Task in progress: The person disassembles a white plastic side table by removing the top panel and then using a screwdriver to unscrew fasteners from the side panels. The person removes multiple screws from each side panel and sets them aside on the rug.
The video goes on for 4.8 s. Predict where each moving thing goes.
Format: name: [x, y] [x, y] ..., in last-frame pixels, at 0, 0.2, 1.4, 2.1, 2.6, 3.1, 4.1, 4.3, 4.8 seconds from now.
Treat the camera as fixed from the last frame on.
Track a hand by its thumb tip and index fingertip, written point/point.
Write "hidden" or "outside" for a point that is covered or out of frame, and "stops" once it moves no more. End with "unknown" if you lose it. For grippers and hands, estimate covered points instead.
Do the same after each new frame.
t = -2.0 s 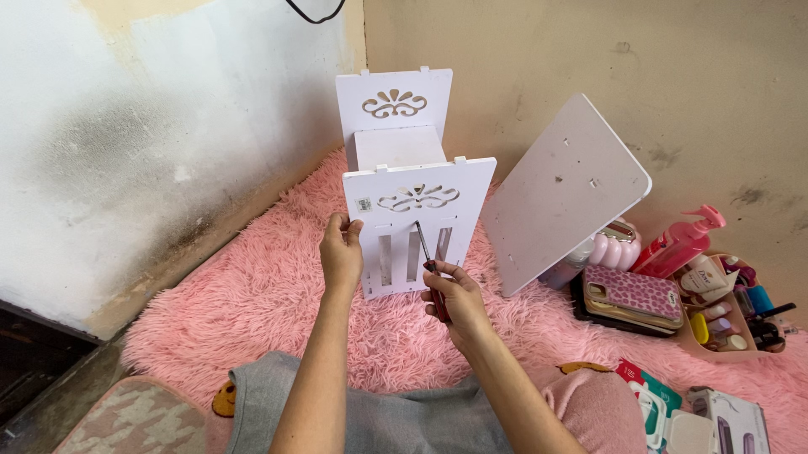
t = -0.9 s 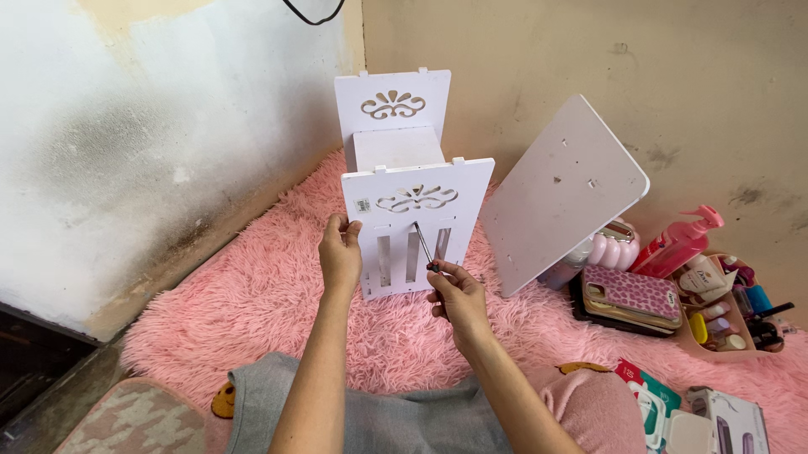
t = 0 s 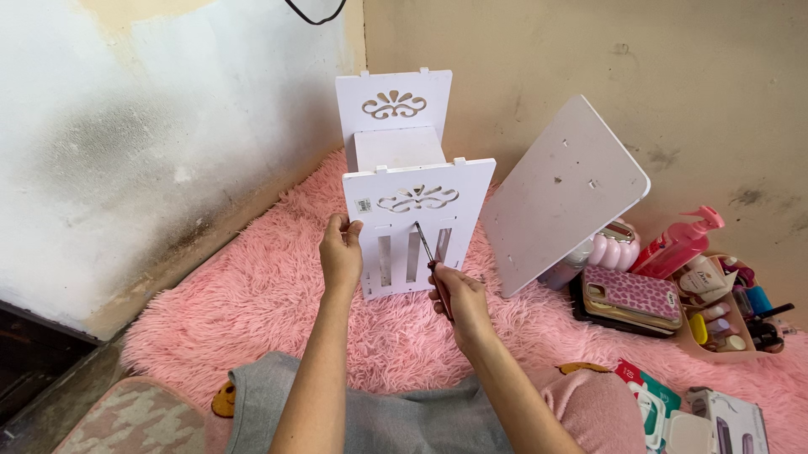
red-handled screwdriver: [433, 267] [433, 267] [446, 266] [445, 269] [446, 271] [446, 271] [455, 268] [465, 266] [503, 257]
left hand: [357, 221]/[355, 226] [357, 221]/[355, 225] [412, 223]/[415, 233] [412, 223]/[420, 228] [411, 224]/[423, 226] [412, 220]/[423, 230] [415, 233]/[431, 243] [428, 246]/[438, 253] [455, 266]/[455, 269]
right hand: [437, 272]/[432, 274] [435, 271]/[431, 271] [440, 275]/[449, 263] [440, 277]/[448, 265] [441, 279]/[448, 267] [441, 279]/[450, 267] [450, 276]/[458, 265] [460, 273]/[469, 263] [497, 262]/[507, 255]

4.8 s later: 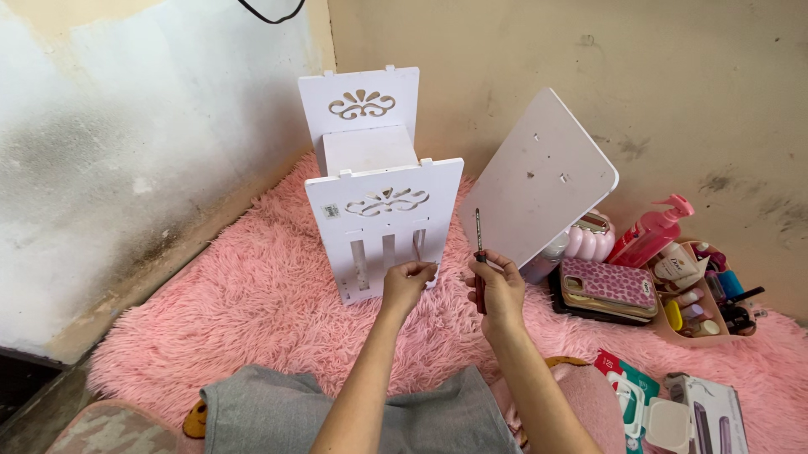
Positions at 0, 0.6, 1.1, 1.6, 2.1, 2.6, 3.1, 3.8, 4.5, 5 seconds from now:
red-handled screwdriver: [480, 257] [497, 246] [498, 243] [493, 247] [493, 252] [478, 262] [473, 268] [469, 282] [427, 306] [408, 300]
white plastic side table frame: [377, 199] [377, 199] [377, 199] [377, 199] [377, 199] [377, 199] [377, 199] [378, 197] [379, 183] [375, 170]
left hand: [434, 267]/[434, 270] [458, 268]/[455, 269] [467, 271]/[464, 271] [464, 276]/[460, 279] [459, 275]/[458, 271] [427, 269]/[427, 266] [372, 255]/[352, 260] [344, 234]/[326, 238] [343, 200]/[325, 206] [330, 168]/[320, 178]
right hand: [474, 262]/[484, 255] [494, 248]/[499, 245] [494, 246]/[500, 243] [489, 250]/[494, 246] [489, 255]/[494, 252] [474, 266]/[479, 262] [474, 272]/[474, 270] [467, 283]/[468, 282] [425, 310]/[428, 307] [407, 307]/[411, 300]

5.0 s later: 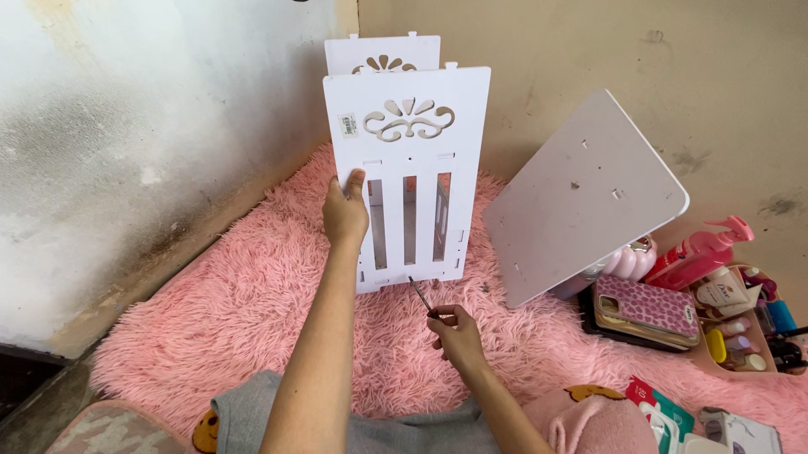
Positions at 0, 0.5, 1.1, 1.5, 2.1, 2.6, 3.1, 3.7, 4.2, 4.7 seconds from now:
left hand: [359, 170]/[347, 178] [347, 168]/[352, 174] [344, 179]/[350, 185] stops
right hand: [431, 321]/[435, 313] [430, 316]/[436, 305] [424, 315]/[431, 305] [424, 315]/[430, 305] [423, 312]/[432, 299] [420, 312]/[429, 299] [418, 311]/[422, 304] [425, 313]/[432, 294] [426, 305]/[423, 313] [435, 302]/[422, 311]

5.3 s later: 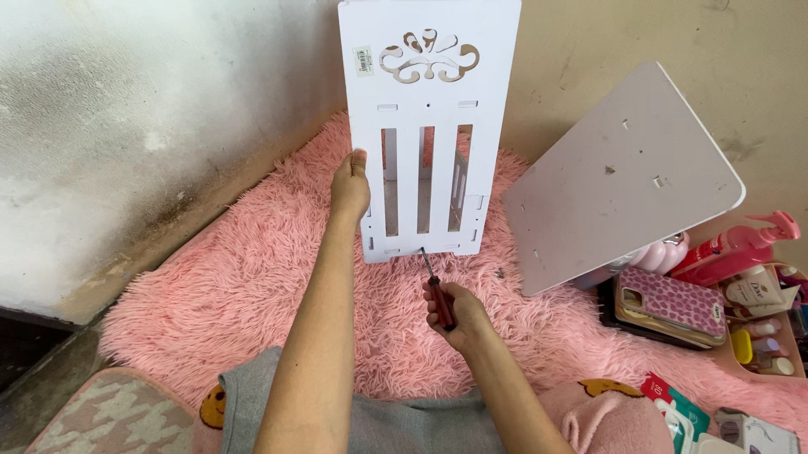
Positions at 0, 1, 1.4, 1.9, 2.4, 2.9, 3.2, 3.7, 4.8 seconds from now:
red-handled screwdriver: [436, 286] [432, 288] [436, 288] [437, 285] [446, 284] [446, 283] [447, 284] [454, 279] [453, 279]
right hand: [446, 286]/[426, 289] [435, 285]/[429, 291] [446, 284]/[428, 290] [445, 284]/[427, 286] [454, 280]/[439, 285] [453, 275]/[439, 283] [449, 284]/[443, 291] [452, 293]/[463, 275] [453, 293]/[465, 275]

